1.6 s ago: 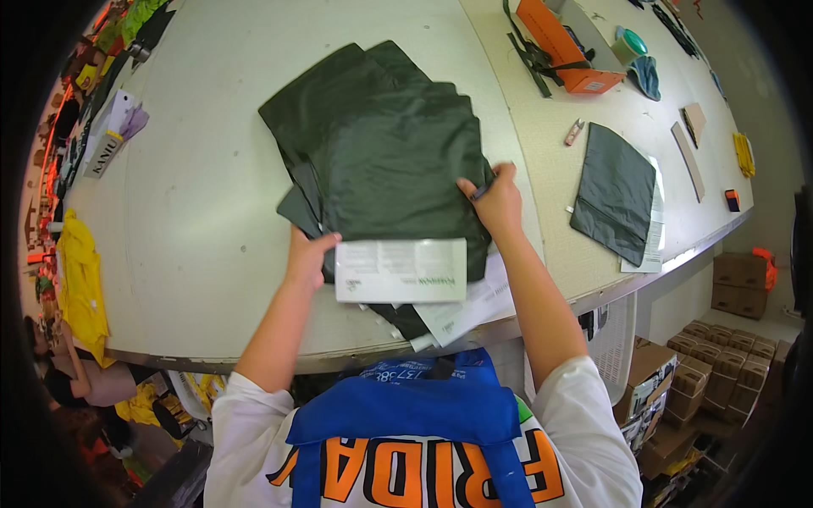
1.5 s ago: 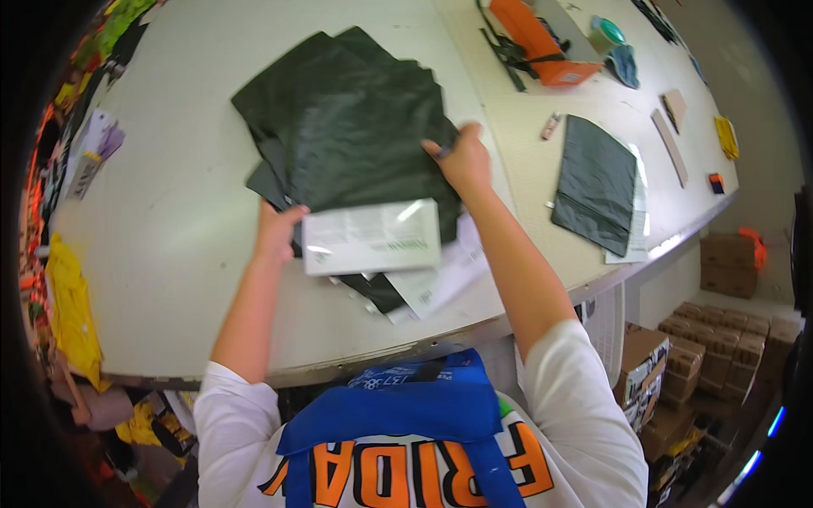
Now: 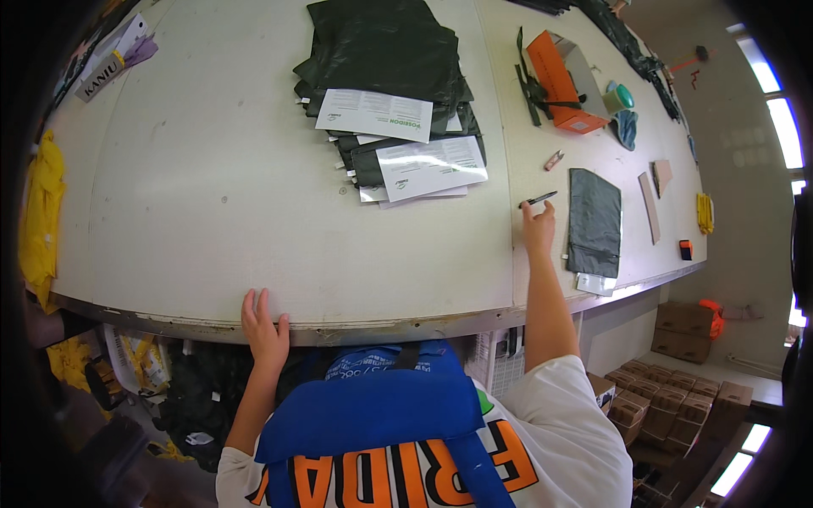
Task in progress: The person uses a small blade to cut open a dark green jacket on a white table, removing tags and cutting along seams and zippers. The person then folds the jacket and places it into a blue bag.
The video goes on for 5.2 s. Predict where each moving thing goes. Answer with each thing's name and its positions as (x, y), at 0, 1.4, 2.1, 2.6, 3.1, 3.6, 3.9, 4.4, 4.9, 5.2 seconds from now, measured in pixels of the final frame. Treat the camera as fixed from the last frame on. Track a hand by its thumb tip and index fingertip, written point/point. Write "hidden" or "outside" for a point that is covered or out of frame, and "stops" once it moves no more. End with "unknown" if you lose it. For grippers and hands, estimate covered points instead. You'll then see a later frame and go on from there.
small pink thread snips: (554, 160) (554, 160) (554, 160) (554, 160) (553, 173) (514, 280) (467, 407) hidden hidden hidden
left hand: (283, 317)/(264, 291) (295, 300)/(270, 284) (260, 385)/(245, 385) (245, 355)/(229, 346) (258, 381)/(248, 372) (247, 348)/(245, 336) (233, 356)/(234, 349) (262, 363)/(263, 353) (261, 370)/(261, 361) (254, 397)/(254, 389)
right hand: (527, 205)/(548, 198) (407, 229)/(392, 210) (247, 293)/(232, 281) (352, 205)/(348, 183) (543, 178)/(556, 175) (500, 280)/(503, 275) (453, 386)/(457, 383) (455, 437)/(454, 436) (495, 428)/(494, 424) (490, 369)/(493, 368)

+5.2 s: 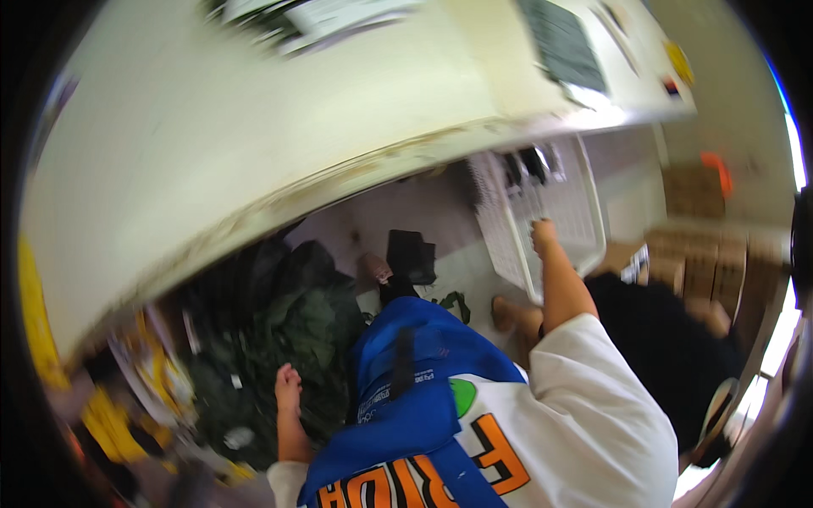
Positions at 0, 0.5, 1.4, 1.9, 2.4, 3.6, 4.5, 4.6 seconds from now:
small pink thread snips: hidden (405, 299) (254, 392) (244, 375) (239, 369) (220, 394) (200, 400) (213, 398)
navy fabric tie strip: hidden (248, 369) (259, 399) (262, 381) (259, 380) (251, 404) (279, 388) (270, 393)
left hand: (296, 372)/(292, 363) (258, 376)/(249, 380) (270, 392)/(273, 390) (275, 393)/(269, 396) (273, 385)/(272, 390) (279, 417)/(287, 416) (285, 408)/(285, 403) (280, 405)/(279, 399)
right hand: (531, 225)/(533, 224) (409, 305)/(409, 300) (264, 385)/(276, 388) (265, 366)/(267, 369) (262, 359)/(266, 359) (246, 379)/(253, 377) (216, 361)/(220, 362) (234, 375)/(238, 374)

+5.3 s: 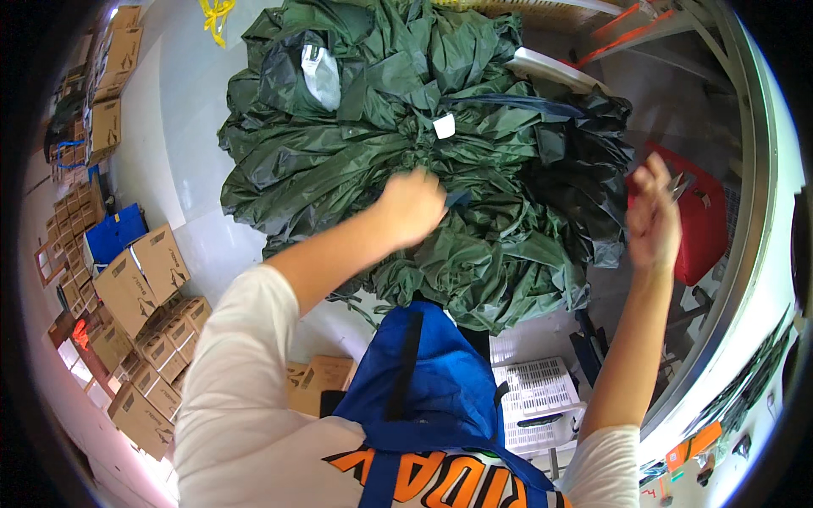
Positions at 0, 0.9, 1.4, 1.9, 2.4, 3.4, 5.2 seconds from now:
dark green jacket: hidden (398, 186) (523, 264) (626, 398) hidden hidden hidden
white tag on green fabric strip: hidden hidden (529, 417) outside outside hidden hidden
left hand: (424, 219)/(412, 210) (310, 491)/(296, 473) (372, 320)/(369, 258) (525, 360)/(539, 351) unknown
right hand: (660, 180)/(652, 159) (446, 223)/(452, 227) (641, 471)/(654, 424) unknown

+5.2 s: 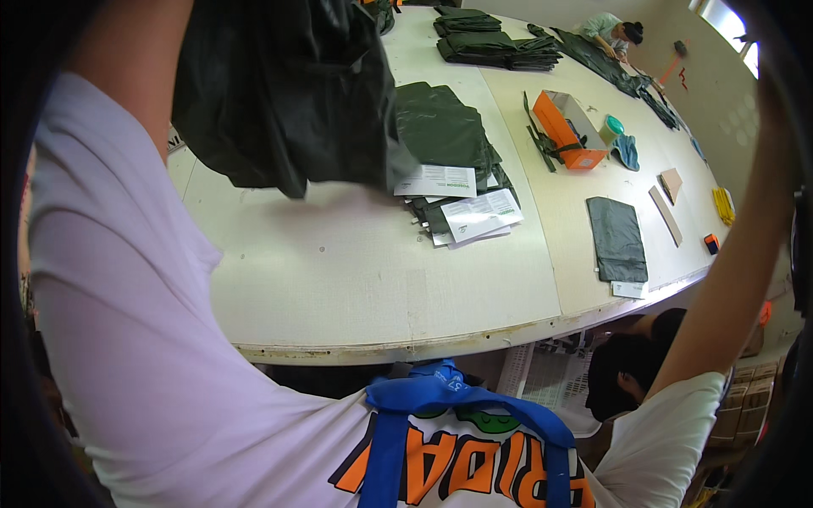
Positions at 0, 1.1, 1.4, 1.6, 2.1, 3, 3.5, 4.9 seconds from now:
small pink thread snips: hidden (455, 287) (456, 290) (460, 294) (490, 291) (491, 282) stops
dark green jacket: (292, 95) (326, 212) (326, 212) (326, 212) (326, 212) (298, 218) (283, 218) (263, 219)
left hand: outside (297, 318)/(293, 293) (297, 321)/(291, 294) (303, 324)/(296, 295) (294, 321)/(289, 303) (311, 258)/(312, 225) (265, 281)/(264, 257) (303, 259)/(304, 241)
right hand: (748, 85)/(750, 72) (454, 298)/(456, 285) (454, 301)/(456, 287) (460, 308)/(463, 292) (491, 302)/(499, 287) (359, 240)/(360, 221) (333, 204)/(343, 175) (324, 248)/(320, 229)

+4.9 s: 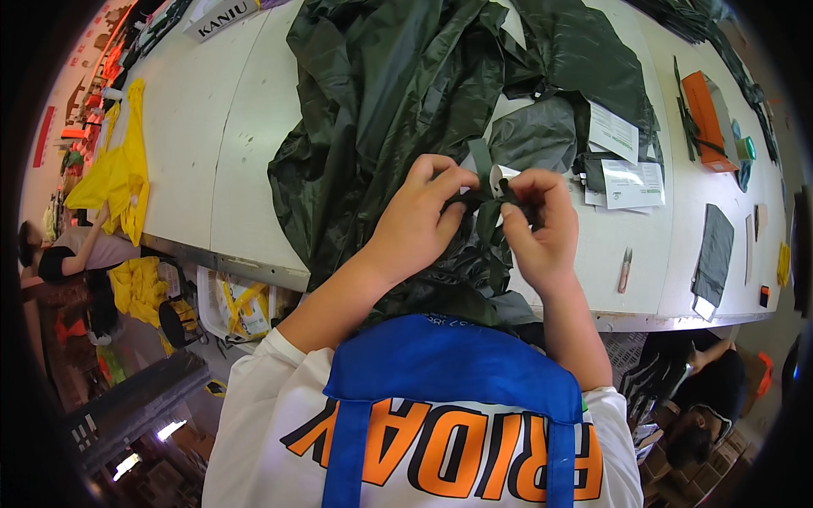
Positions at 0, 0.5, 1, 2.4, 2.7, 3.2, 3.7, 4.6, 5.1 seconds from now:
small pink thread snips: (625, 271) (625, 271) (626, 265) (528, 262) (543, 249) (533, 256) (581, 254) (647, 247) (539, 254)
dark green jacket: (387, 127) (395, 117) (405, 110) (406, 135) (405, 133) (409, 132) (407, 128) (411, 121) (404, 121)
white tag on green fabric strip: (498, 184) (520, 177) (524, 179) (549, 212) (550, 205) (556, 218) (556, 218) (550, 216) (559, 179)
left hand: (458, 208)/(469, 185) (476, 193)/(469, 190) (466, 170)/(472, 162) (511, 219)/(522, 185) (510, 204)/(514, 190) (518, 218)/(517, 209) (505, 217)/(508, 199) (519, 210)/(514, 199) (541, 181)/(546, 182)
right hand: (506, 209)/(512, 182) (525, 206)/(529, 185) (620, 272)/(634, 273) (542, 262)/(511, 264) (556, 241)/(519, 235) (548, 241)/(515, 258) (550, 255)/(559, 236) (647, 242)/(631, 218) (563, 242)/(525, 261)

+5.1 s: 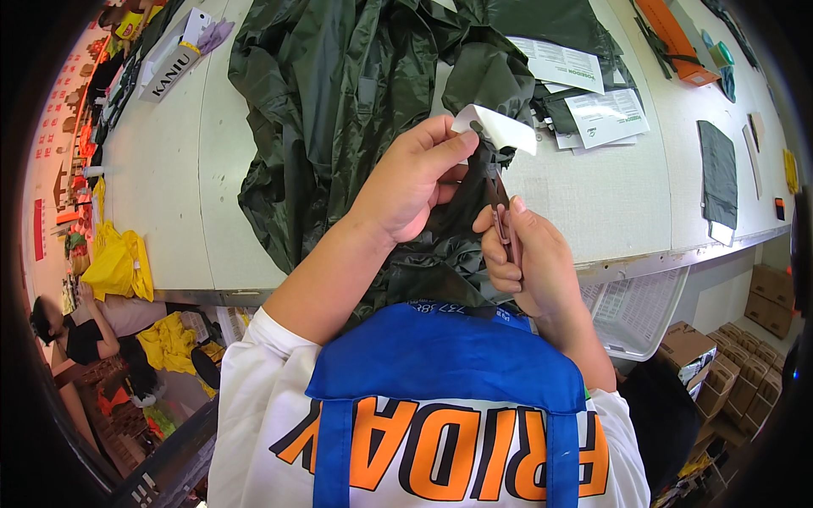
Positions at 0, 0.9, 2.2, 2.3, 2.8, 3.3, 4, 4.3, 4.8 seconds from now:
small pink thread snips: (502, 216) (486, 215) (550, 176) stops
white tag on green fabric strip: (495, 130) (473, 101) (550, 171) (527, 148) (448, 192) (347, 310) (409, 343) (490, 321) hidden
left hand: (472, 137)/(484, 137) (448, 111)/(450, 102) (524, 125)/(541, 102) (494, 112)/(530, 96) (416, 217)/(434, 192) (328, 336)/(331, 303) (389, 354)/(391, 341) (457, 347)/(461, 339) (472, 322)/(475, 306)
right hand: (519, 197)/(481, 228) (502, 195)/(466, 229) (562, 211)/(581, 88) (469, 227)/(516, 125) (479, 277)/(483, 249) (443, 358)/(427, 322) (473, 313)/(465, 303) (463, 313)/(459, 302) (459, 308)/(449, 298)

